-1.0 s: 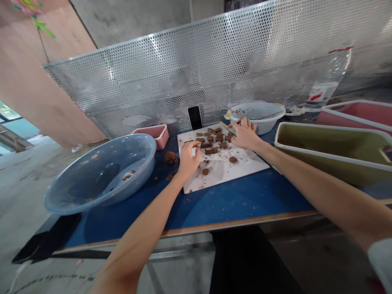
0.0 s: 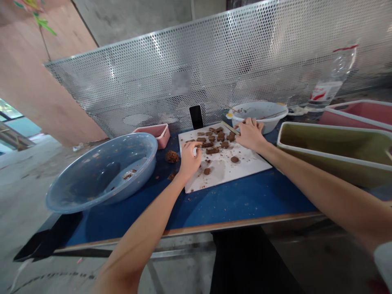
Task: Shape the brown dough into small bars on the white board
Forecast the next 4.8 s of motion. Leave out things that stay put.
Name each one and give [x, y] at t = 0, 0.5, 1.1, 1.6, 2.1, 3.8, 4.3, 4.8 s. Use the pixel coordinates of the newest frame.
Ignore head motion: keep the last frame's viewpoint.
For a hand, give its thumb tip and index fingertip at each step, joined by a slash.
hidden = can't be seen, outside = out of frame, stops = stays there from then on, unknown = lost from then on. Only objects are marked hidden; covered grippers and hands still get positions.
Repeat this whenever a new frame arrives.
brown dough lump: [235, 159] [235, 158] [225, 155] [223, 153] [222, 158] [214, 161] stops
left hand: [197, 150]/[202, 146] [198, 150]/[204, 148] [203, 151]/[208, 148] [210, 149]/[209, 160] [212, 152]/[212, 161] [217, 160]/[214, 165] [220, 164]/[217, 166] [219, 163]/[217, 165]
right hand: [236, 135]/[236, 129] [228, 160]/[232, 156] [220, 159]/[221, 159] [222, 156]/[220, 155] [219, 160]/[220, 158] [218, 154]/[214, 148] [290, 121]/[301, 136] unknown

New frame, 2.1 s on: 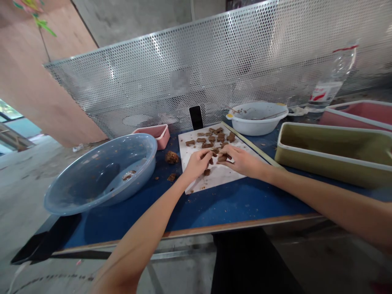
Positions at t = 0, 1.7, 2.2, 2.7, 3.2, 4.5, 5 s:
brown dough lump: [222, 158] [214, 161] [217, 162] stops
left hand: [212, 152]/[212, 161] [217, 160]/[214, 165] [220, 164]/[217, 167] stops
right hand: [219, 161]/[220, 158] [218, 154]/[214, 148] [290, 121]/[302, 137] unknown

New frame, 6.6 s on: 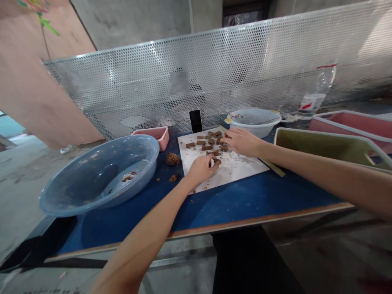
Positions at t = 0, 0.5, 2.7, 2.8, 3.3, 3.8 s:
brown dough lump: [216, 161] [198, 152] [200, 158] stops
left hand: [219, 162]/[216, 164] [203, 148]/[204, 155] [199, 141]/[202, 152] [197, 141]/[201, 148] [197, 149]/[198, 146] [199, 150]/[200, 148]
right hand: [228, 142]/[223, 141] [224, 148]/[216, 145] [211, 153]/[204, 150] [212, 152]/[209, 153] [211, 155]/[207, 154] [210, 154]/[204, 149]

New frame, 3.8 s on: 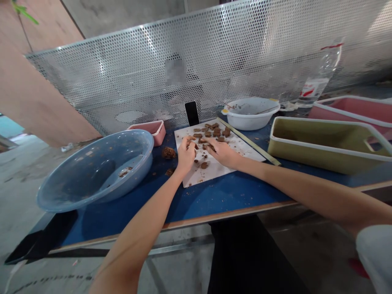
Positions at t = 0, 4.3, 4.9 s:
brown dough lump: [194, 150] hidden [183, 151]
left hand: [195, 143]/[195, 141] [166, 131]/[178, 132] [167, 128]/[185, 133]
right hand: [205, 147]/[199, 142] [160, 139]/[162, 126] [185, 157]/[174, 148]

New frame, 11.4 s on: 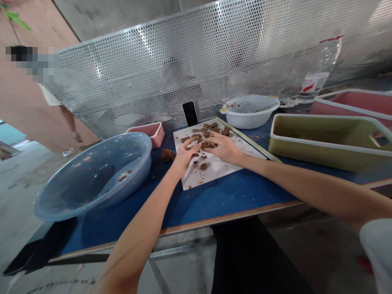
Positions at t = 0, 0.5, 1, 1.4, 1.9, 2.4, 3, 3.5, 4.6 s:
right hand: [202, 148]/[200, 145] [203, 151]/[199, 144] [205, 148]/[200, 148] [211, 150]/[200, 148] [206, 148]/[200, 149] [208, 149]/[201, 148] [208, 150]/[200, 149] [207, 149]/[200, 149] [210, 144]/[212, 150]

